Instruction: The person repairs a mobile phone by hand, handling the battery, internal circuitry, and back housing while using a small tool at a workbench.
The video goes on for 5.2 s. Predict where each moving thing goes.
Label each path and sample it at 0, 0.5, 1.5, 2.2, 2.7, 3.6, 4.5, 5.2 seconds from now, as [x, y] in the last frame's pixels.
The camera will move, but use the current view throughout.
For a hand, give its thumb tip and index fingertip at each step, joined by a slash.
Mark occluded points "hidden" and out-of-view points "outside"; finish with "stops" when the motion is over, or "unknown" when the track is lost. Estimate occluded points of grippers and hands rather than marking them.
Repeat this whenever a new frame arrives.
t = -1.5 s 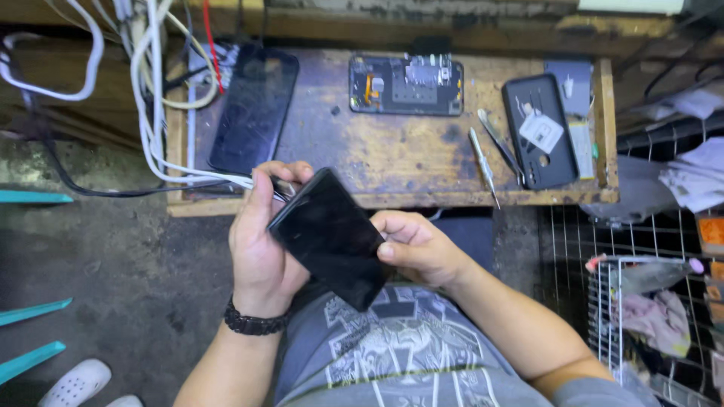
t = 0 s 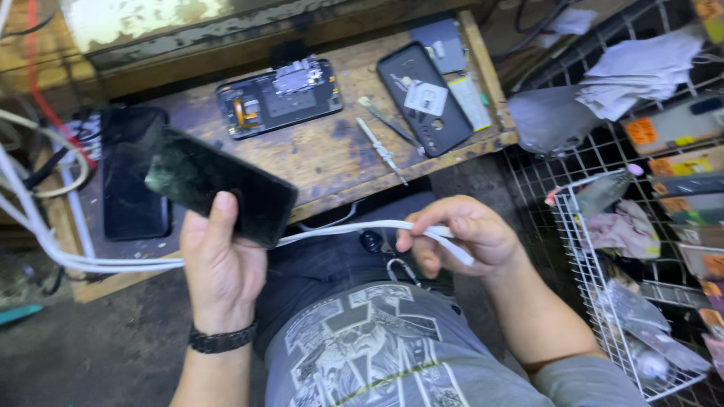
black smartphone with exposed battery: [222, 187] [228, 192] [245, 197] [198, 217] [97, 251] [336, 207] [322, 161] [307, 171]
bunch of white charging cables: [158, 265] [170, 267] [172, 287] [138, 295] [231, 301] [143, 300] stops
left hand: [227, 195]/[223, 169] [227, 198]/[224, 168] [235, 200]/[247, 185] [189, 224]/[203, 208] [100, 273]/[106, 255] [242, 323]/[214, 298] [143, 193]/[134, 188] [77, 242]/[102, 220]
right hand: [463, 221]/[420, 226] [415, 211]/[400, 207] [369, 216]/[359, 227] [352, 242]/[342, 237] [331, 371]/[314, 371] [344, 258]/[340, 239] [334, 204]/[328, 178] [324, 213]/[314, 183]

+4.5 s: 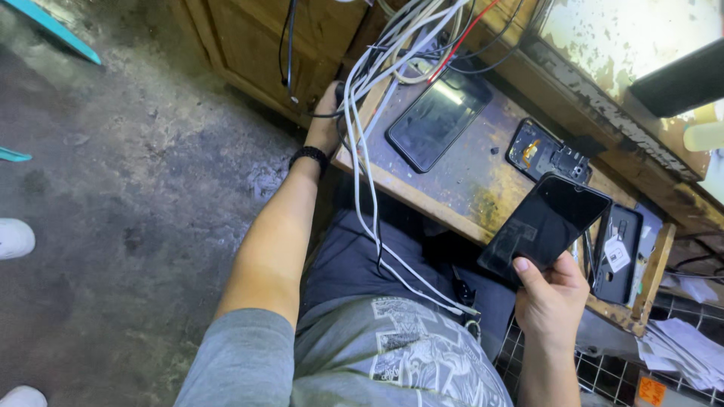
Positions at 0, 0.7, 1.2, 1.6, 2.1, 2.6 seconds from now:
black smartphone with exposed battery: [545, 230] [528, 225] [535, 235] [556, 215] [534, 215] [532, 213]
left hand: [355, 106]/[355, 97] [303, 96]/[324, 97] [305, 132]/[310, 123] [478, 228]/[494, 192] [512, 231]/[534, 213] [500, 227]/[525, 213]
right hand: [519, 262]/[533, 242] [510, 262]/[520, 236] [565, 267]/[577, 250] [572, 241]/[585, 226] [534, 257]/[552, 237] [539, 262]/[548, 238]

